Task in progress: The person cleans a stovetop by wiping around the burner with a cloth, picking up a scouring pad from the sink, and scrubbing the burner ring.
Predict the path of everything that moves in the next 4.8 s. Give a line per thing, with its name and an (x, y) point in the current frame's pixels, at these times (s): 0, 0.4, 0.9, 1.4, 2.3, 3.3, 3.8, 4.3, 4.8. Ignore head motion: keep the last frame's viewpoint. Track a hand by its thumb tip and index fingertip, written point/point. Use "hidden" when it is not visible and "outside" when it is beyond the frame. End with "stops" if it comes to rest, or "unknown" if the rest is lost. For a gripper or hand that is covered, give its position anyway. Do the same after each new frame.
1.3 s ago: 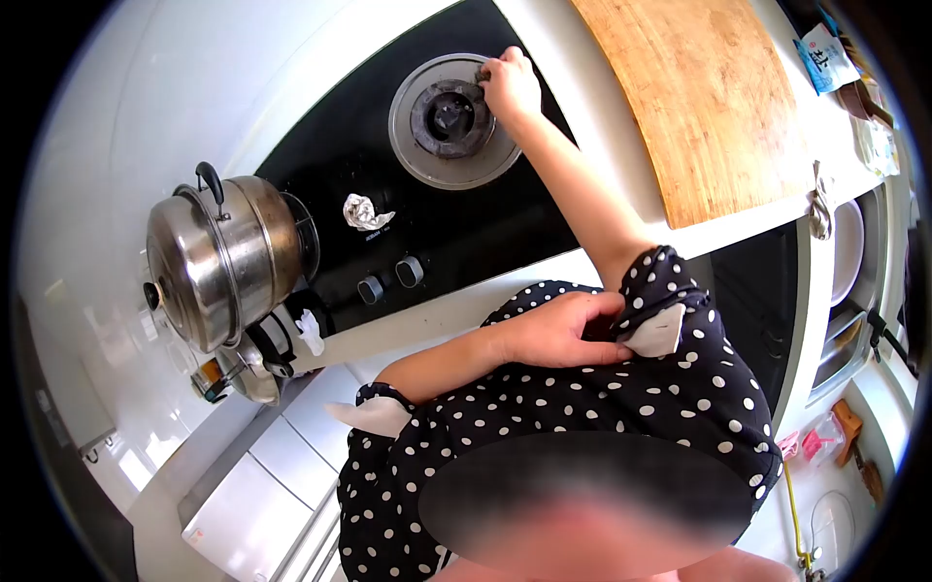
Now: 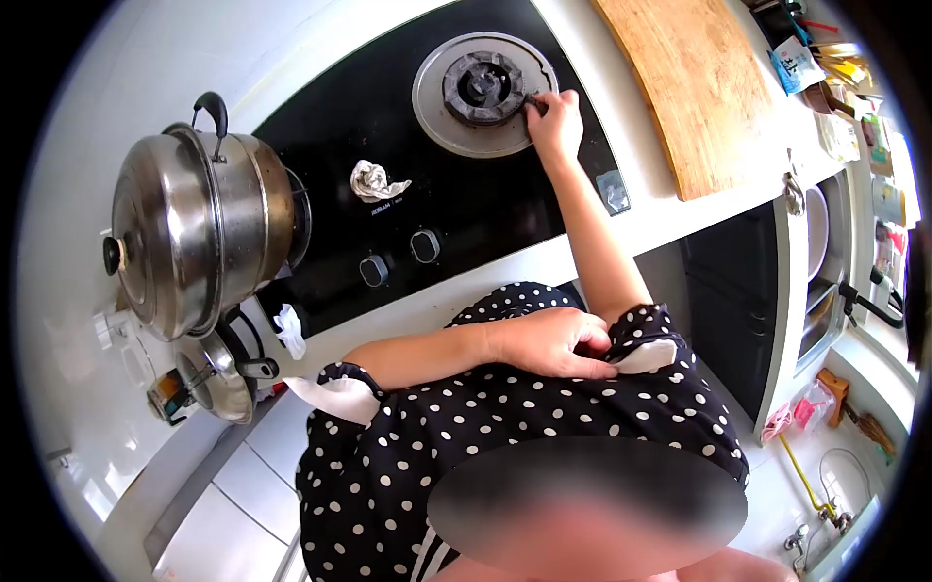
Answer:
dark steel scouring pad: (537, 105) (548, 70) (553, 86) (555, 81) (550, 99) (494, 145) (506, 145) (475, 149) (502, 152)
left hand: (608, 377)/(604, 365) (595, 387)/(596, 378) (573, 382)/(578, 371) (565, 364)/(568, 363) (561, 375)/(569, 370) (577, 391)/(587, 382) (585, 377)/(587, 373) (593, 373)/(595, 372) (593, 377)/(596, 372)
right hand: (529, 108)/(539, 99) (544, 76)/(548, 58) (545, 91)/(553, 78) (548, 90)/(556, 79) (546, 101)/(554, 91) (493, 152)/(500, 134) (501, 147)/(510, 135) (472, 157)/(481, 144) (513, 161)/(500, 143)

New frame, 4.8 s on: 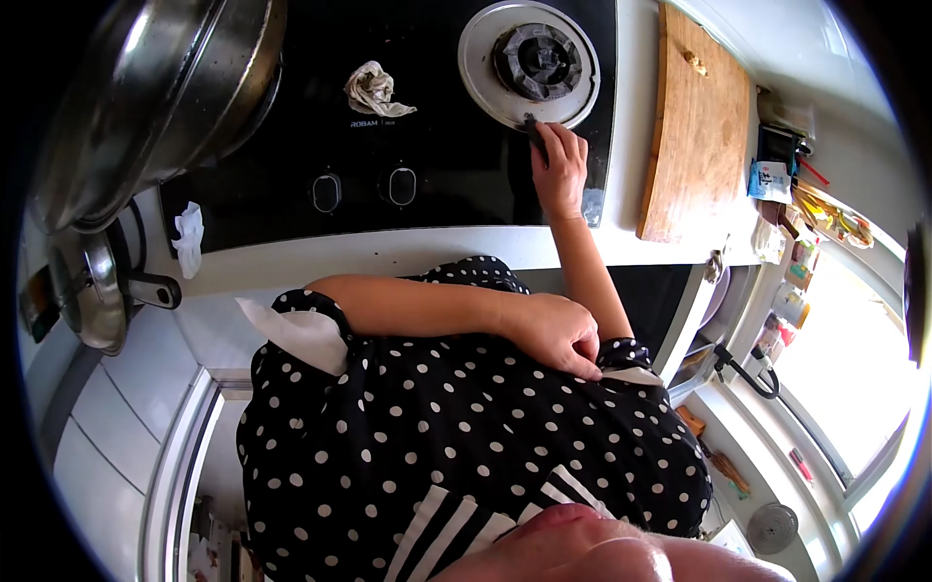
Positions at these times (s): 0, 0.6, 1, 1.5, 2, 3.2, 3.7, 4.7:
dark steel scouring pad: (534, 131) (510, 113) (484, 101) (588, 101) (512, 105) (522, 124) (496, 110) (464, 88)
left hand: (594, 377)/(580, 371) (600, 373)/(579, 367) (598, 368)/(579, 363) (590, 367)/(572, 362) (594, 364)/(577, 360) (594, 354)/(578, 350) (593, 352)/(578, 347) (584, 357)/(572, 349)
right hand: (537, 143)/(541, 122) (511, 121)/(520, 109) (480, 107)/(493, 102) (586, 105)/(598, 93) (512, 105)/(533, 89) (517, 153)/(521, 122) (502, 130)/(496, 109) (482, 106)/(471, 95)

